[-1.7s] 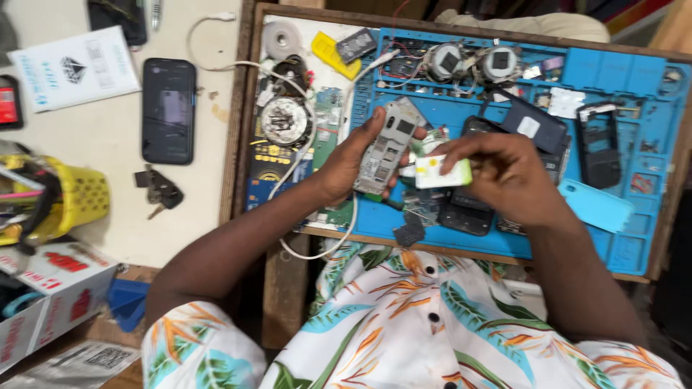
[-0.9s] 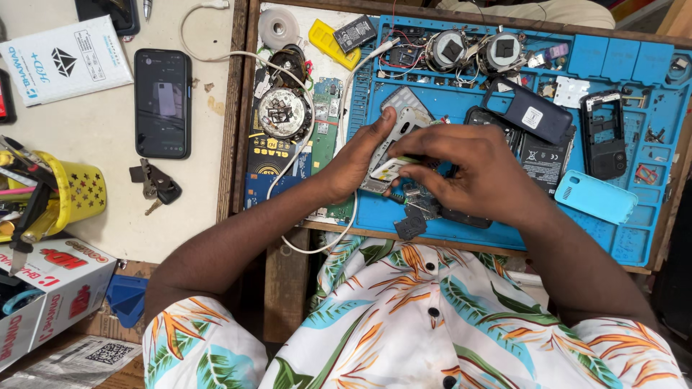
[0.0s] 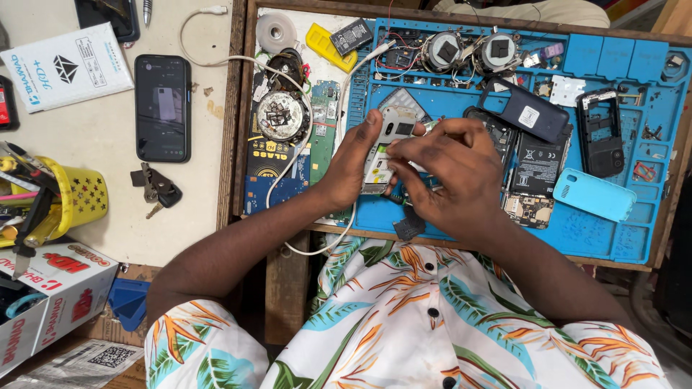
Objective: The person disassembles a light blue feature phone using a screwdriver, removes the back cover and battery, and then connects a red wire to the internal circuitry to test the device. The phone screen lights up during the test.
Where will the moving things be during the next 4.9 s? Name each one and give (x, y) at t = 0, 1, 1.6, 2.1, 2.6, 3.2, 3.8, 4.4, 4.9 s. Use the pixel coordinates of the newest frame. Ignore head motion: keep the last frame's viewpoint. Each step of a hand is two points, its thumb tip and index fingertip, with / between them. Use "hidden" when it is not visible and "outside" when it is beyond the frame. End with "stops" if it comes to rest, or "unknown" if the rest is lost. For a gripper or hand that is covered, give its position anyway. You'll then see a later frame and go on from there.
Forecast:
light blue feature phone: (389, 146) (382, 143) (383, 134) (405, 145) (402, 143) (394, 152) (393, 144) (402, 141) (404, 127)
left hand: (368, 111)/(413, 133) (361, 128)/(406, 120) (387, 137)/(380, 91) (398, 165)/(405, 97) (412, 171)/(395, 88) (395, 171)/(393, 110) (393, 172)/(388, 89) (401, 167)/(393, 81) (402, 152)/(392, 64)
right hand: (396, 164)/(396, 152) (372, 200)/(373, 168) (386, 193)/(407, 147) (414, 167)/(439, 135) (415, 164)/(450, 135) (409, 179)/(429, 140) outside outside outside

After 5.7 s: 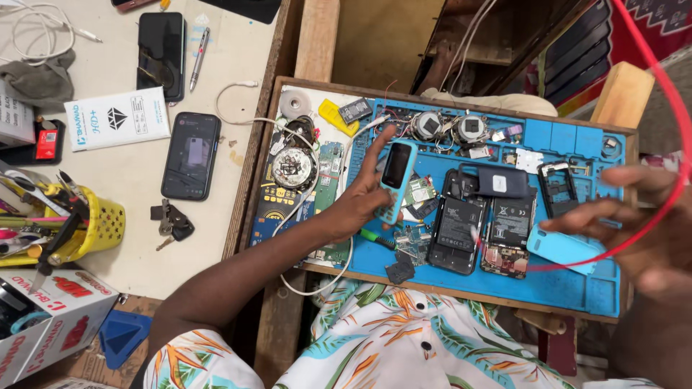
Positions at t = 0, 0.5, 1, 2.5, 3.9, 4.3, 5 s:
light blue feature phone: (395, 180) (390, 173) (385, 171) (386, 184) (374, 175) (370, 177) (346, 155)
red cable with white plug: (683, 173) (601, 210) (548, 182) (493, 164) (501, 169) (491, 166) (492, 154)
left hand: (389, 200)/(385, 128) (382, 196)/(383, 124) (387, 192)/(375, 131) (377, 182)/(392, 186) (383, 193)/(371, 172) (385, 196)/(378, 180) (363, 166)/(356, 164)
right hand: (642, 253)/(655, 178) (565, 217)/(576, 192) (477, 276)/(474, 260) (407, 229)/(421, 214) (413, 219)/(424, 206) (409, 217)/(420, 204) (372, 251)/(377, 234)

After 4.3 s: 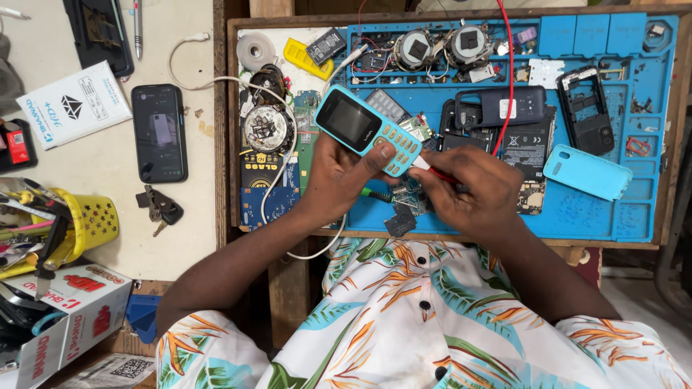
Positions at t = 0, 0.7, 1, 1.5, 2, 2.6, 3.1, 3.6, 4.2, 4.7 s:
light blue feature phone: (368, 131) (340, 108) (350, 112) (362, 118) (372, 121) (373, 124) (399, 117) stops
red cable with white plug: (510, 97) (513, 81) (518, 80) (515, 72) (520, 69) stops
green and black screwdriver: (368, 192) (368, 194) (371, 193) (478, 134) (434, 141) (434, 142) (455, 124) stops
left hand: (386, 151)/(378, 133) (360, 118)/(353, 117) (369, 125)/(363, 123) (382, 134)/(374, 126) (391, 142)/(384, 127) (394, 145)/(390, 127) (386, 127)/(399, 127) (386, 126)/(392, 138) (386, 126)/(392, 138) (388, 126)/(402, 129)
right hand: (416, 171)/(428, 155) (381, 211)/(385, 193) (384, 205)/(388, 191) (451, 140)/(452, 127) (402, 144)/(412, 135) (404, 148)/(414, 139) (419, 136)/(439, 127) stops

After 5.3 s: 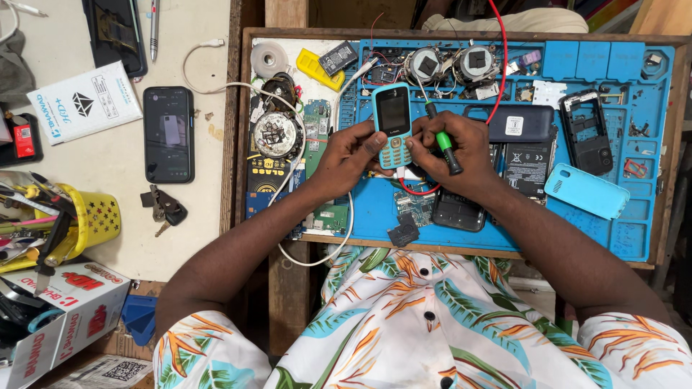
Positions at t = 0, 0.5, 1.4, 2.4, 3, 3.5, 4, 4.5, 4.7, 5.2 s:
light blue feature phone: (393, 125) (393, 126) (394, 126) (396, 126) (395, 125) (400, 117) (381, 108) (385, 127) (384, 132) (380, 132)
red cable with white plug: (503, 82) (503, 82) (503, 82) (503, 82) (503, 82) (503, 82) (503, 82) (535, 59) (532, 59) (529, 59)
green and black screwdriver: (442, 139) (443, 141) (444, 142) (445, 141) (444, 142) (449, 135) (442, 126) (442, 148) (442, 153) (435, 152)
left hand: (380, 137)/(394, 141) (382, 138)/(392, 145) (382, 138)/(394, 143) (384, 137)/(393, 143) (384, 137)/(392, 144) (387, 132)/(398, 132) (371, 122)/(384, 125) (383, 146)/(380, 123) (383, 152)/(376, 107) (384, 150)/(381, 104)
right hand: (410, 144)/(428, 142) (410, 145)/(430, 142) (412, 145)/(430, 143) (412, 143)/(431, 142) (413, 144)/(431, 143) (415, 136)/(432, 135) (407, 133)/(426, 124) (403, 171)/(427, 146) stops

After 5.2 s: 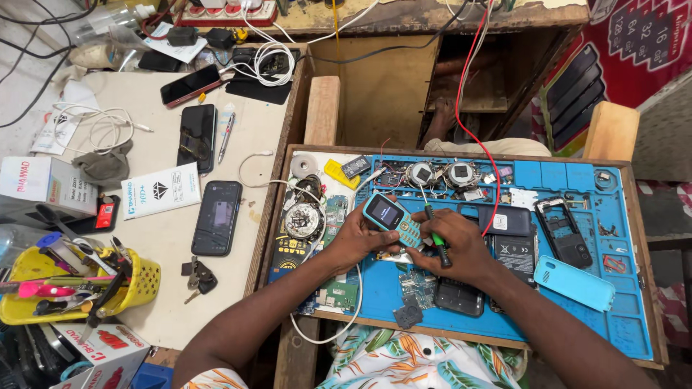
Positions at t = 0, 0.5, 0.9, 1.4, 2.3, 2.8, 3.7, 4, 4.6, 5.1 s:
red cable with white plug: (495, 171) (500, 173) (497, 168) (498, 170) (483, 173) (477, 170) (462, 174) stops
green and black screwdriver: (437, 238) (439, 237) (439, 235) (440, 235) (452, 237) (453, 235) (455, 244) stops
right hand: (414, 253)/(426, 235) (414, 250)/(426, 231) (415, 249)/(425, 229) (414, 246)/(424, 225) (427, 236)/(438, 232) (428, 238)/(439, 231) (426, 243)/(439, 236) stops

